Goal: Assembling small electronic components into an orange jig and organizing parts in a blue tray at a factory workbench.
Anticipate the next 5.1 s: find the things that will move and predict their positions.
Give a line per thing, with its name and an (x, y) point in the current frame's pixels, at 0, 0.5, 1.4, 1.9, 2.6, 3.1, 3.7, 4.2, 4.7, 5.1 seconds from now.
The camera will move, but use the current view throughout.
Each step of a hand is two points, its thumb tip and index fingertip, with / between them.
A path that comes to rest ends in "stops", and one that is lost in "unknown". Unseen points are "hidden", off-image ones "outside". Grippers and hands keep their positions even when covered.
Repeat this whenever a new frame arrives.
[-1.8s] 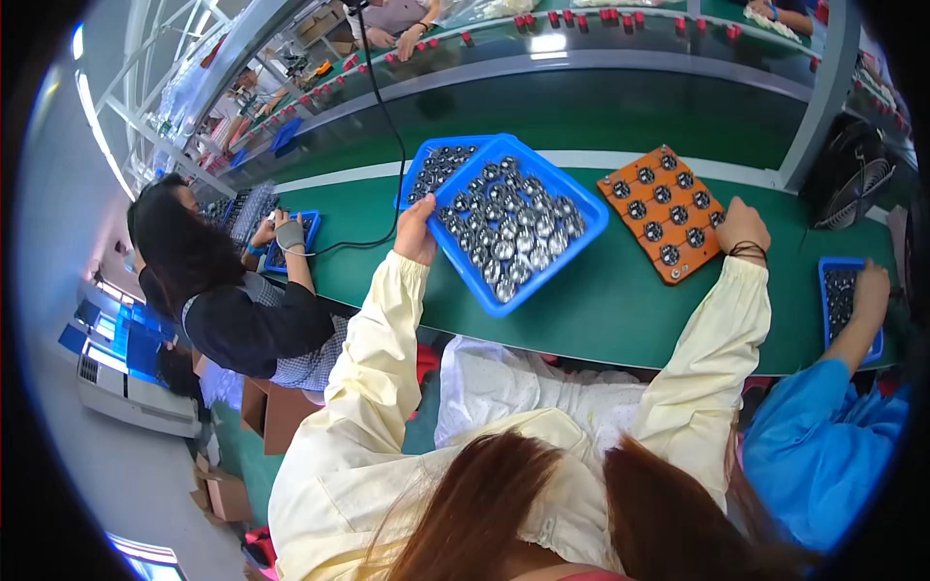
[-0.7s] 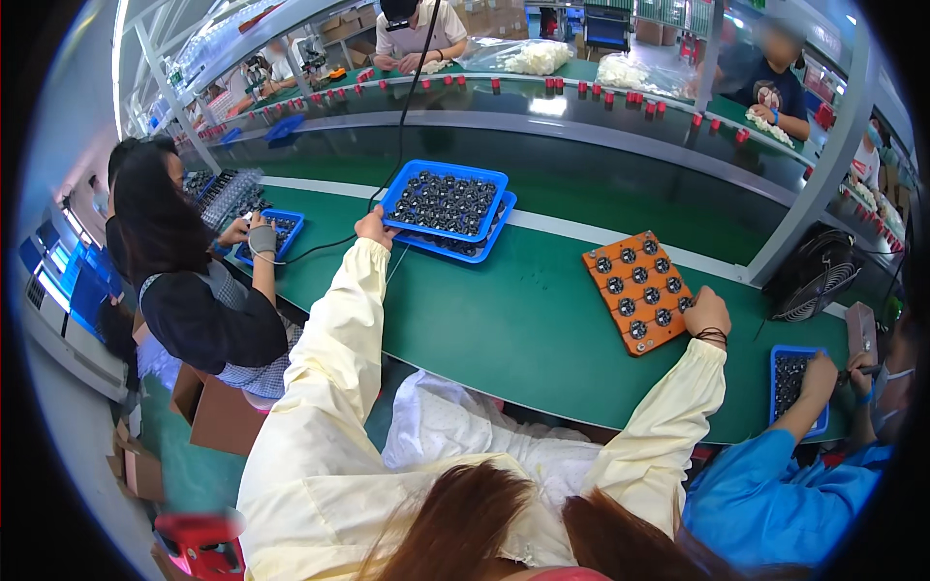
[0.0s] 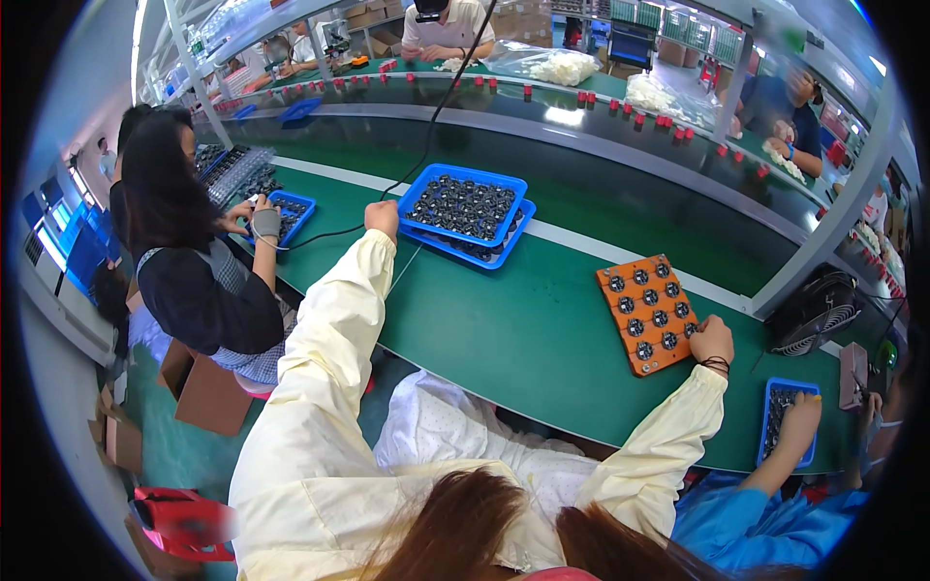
orange jig holding twelve round components: (650, 314) (686, 377) (707, 397) (732, 395) (757, 372) (728, 338) (670, 346) (449, 257) (466, 227) (531, 241)
left hand: (395, 206)/(392, 205) (574, 316)/(584, 298) (703, 351)/(699, 333) (726, 342)/(729, 337) (716, 326)/(741, 319) (695, 285)/(716, 278) (633, 248)/(677, 275) (324, 278)/(402, 233) (361, 216)/(424, 188) (438, 206)/(519, 196)
right hand: (700, 334)/(704, 331) (718, 414)/(726, 416) (784, 393)/(764, 387) (799, 383)/(780, 370) (793, 401)/(786, 382) (792, 361)/(772, 342) (766, 317)/(711, 295) (552, 196)/(486, 198) (597, 192)/(516, 171) (632, 214)/(588, 199)

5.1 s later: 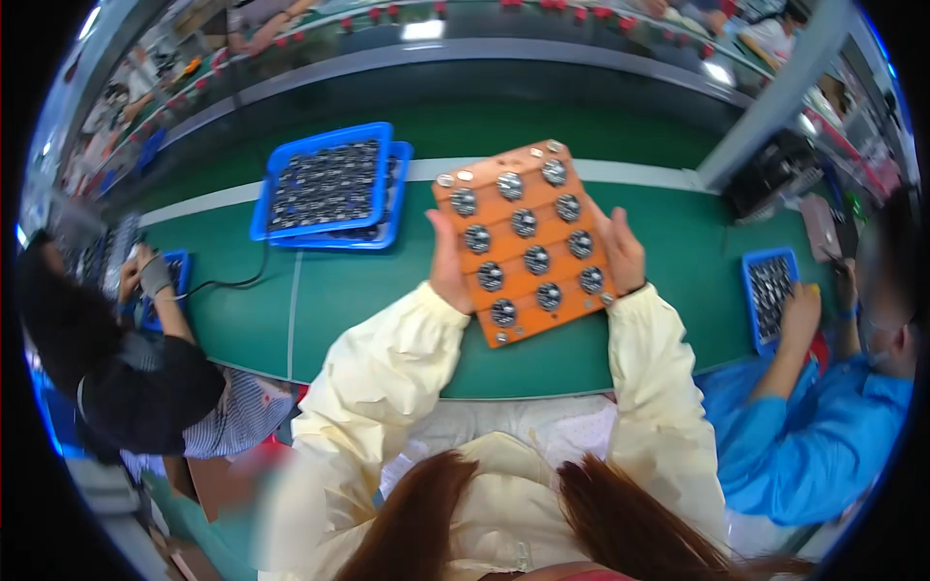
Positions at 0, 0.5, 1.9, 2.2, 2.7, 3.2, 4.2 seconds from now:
orange jig holding twelve round components: (526, 241) (661, 285) (665, 436) (666, 400) (673, 386) (672, 385) (683, 388)
left hand: (431, 207)/(513, 197) (597, 257)/(661, 254) (668, 410)/(678, 420) (641, 361)/(663, 373) (650, 343)/(668, 355) (651, 349)/(668, 359) (657, 337)/(679, 352)
right hand: (627, 213)/(583, 199) (755, 318)/(715, 288) (755, 381)/(724, 367) (762, 354)/(723, 335) (743, 352)/(723, 336) (741, 351)/(721, 336) (749, 345)/(725, 333)

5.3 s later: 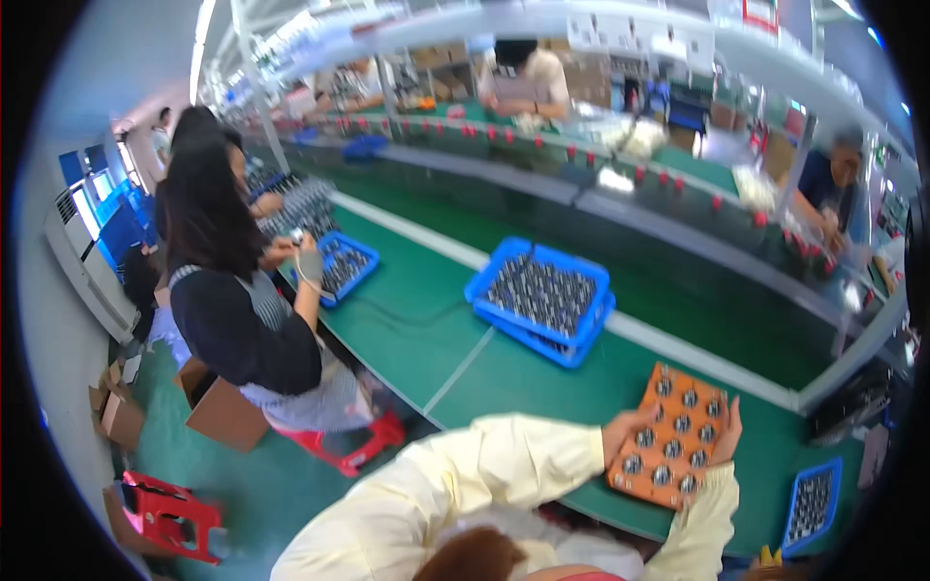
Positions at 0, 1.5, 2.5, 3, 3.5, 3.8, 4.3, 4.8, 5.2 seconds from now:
orange jig holding twelve round components: (670, 436) (669, 444) (683, 448) (693, 488) (757, 519) (747, 501) (745, 517) (764, 533) (775, 535)

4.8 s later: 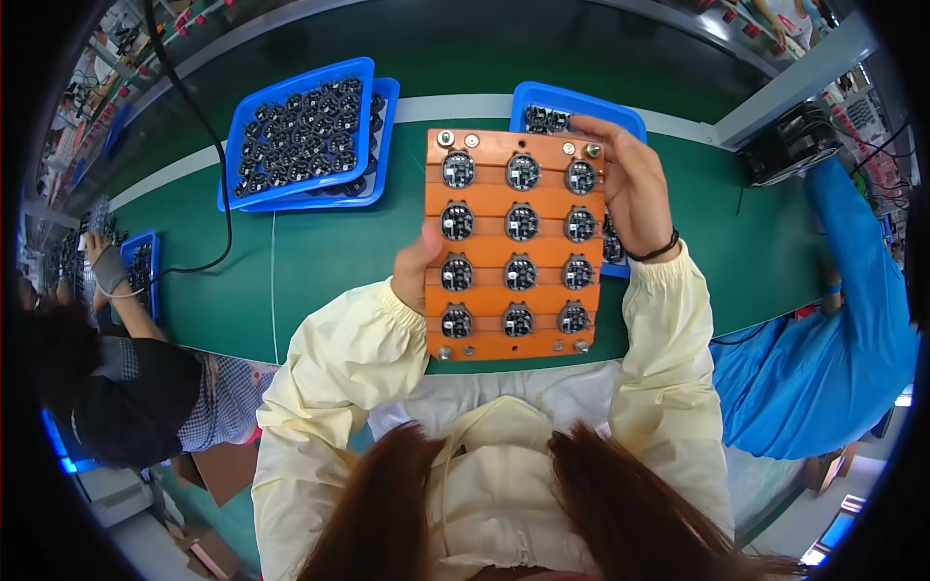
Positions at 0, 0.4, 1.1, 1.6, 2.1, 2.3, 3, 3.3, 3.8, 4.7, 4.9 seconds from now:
left hand: (426, 218)/(503, 199) (436, 242)/(513, 217) unknown
right hand: (623, 127)/(577, 120) (628, 147)/(578, 130) (636, 148)/(581, 132) (632, 147)/(581, 131) stops

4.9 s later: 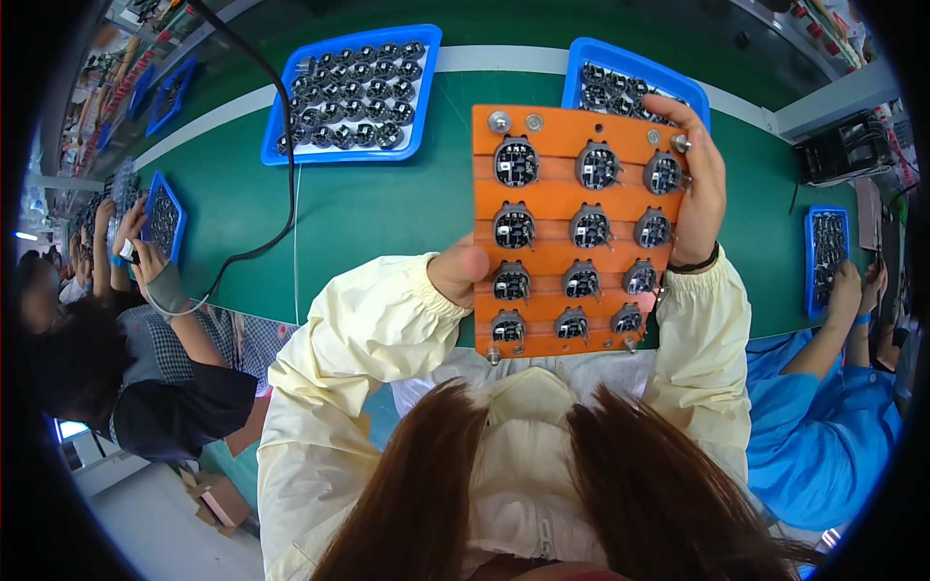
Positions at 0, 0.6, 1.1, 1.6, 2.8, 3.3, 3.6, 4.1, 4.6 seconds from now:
orange jig holding twelve round components: (578, 231) (578, 233) (578, 235) (575, 232) (558, 222) (558, 217) (556, 215) (561, 221) (556, 230)
left hand: (466, 248)/(592, 203) (420, 245)/(584, 175) (404, 224)/(557, 166) (422, 212)/(551, 161) (428, 181)/(545, 155) stops
right hand: (704, 120)/(650, 104) (693, 120)/(644, 106) (693, 124)/(646, 112) (691, 124)/(648, 112) (690, 129)/(649, 82) (683, 134)/(651, 80) (678, 131)/(651, 81) (679, 133)/(651, 87) (682, 143)/(649, 96)

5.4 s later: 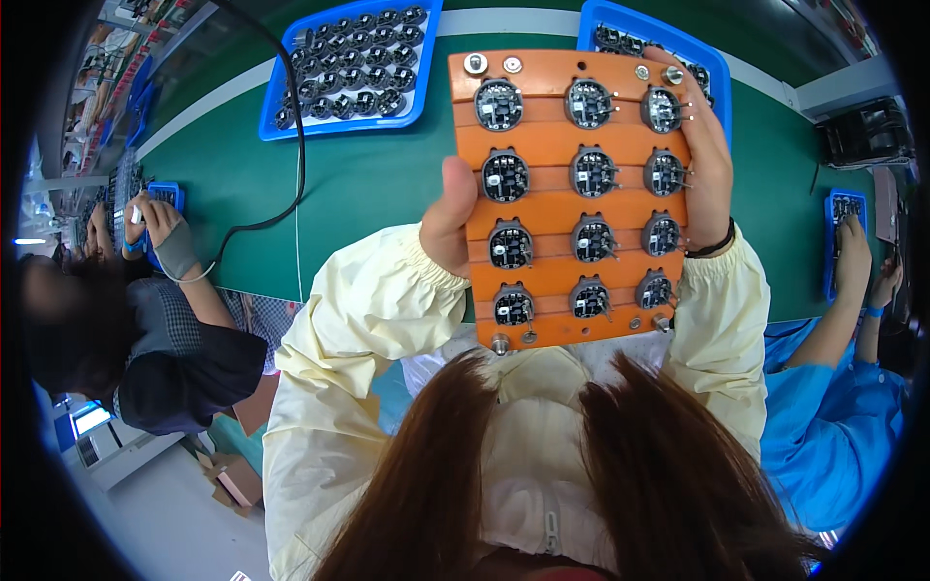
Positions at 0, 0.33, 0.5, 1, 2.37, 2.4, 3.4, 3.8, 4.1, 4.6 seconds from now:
right hand: (688, 93)/(646, 58) (684, 91)/(644, 57) (684, 95)/(650, 53) (679, 101)/(650, 57) (675, 90)/(645, 60) (675, 91)/(645, 61) (687, 100)/(657, 54) (685, 99)/(657, 56) (692, 99)/(663, 57) (771, 131)/(751, 75)

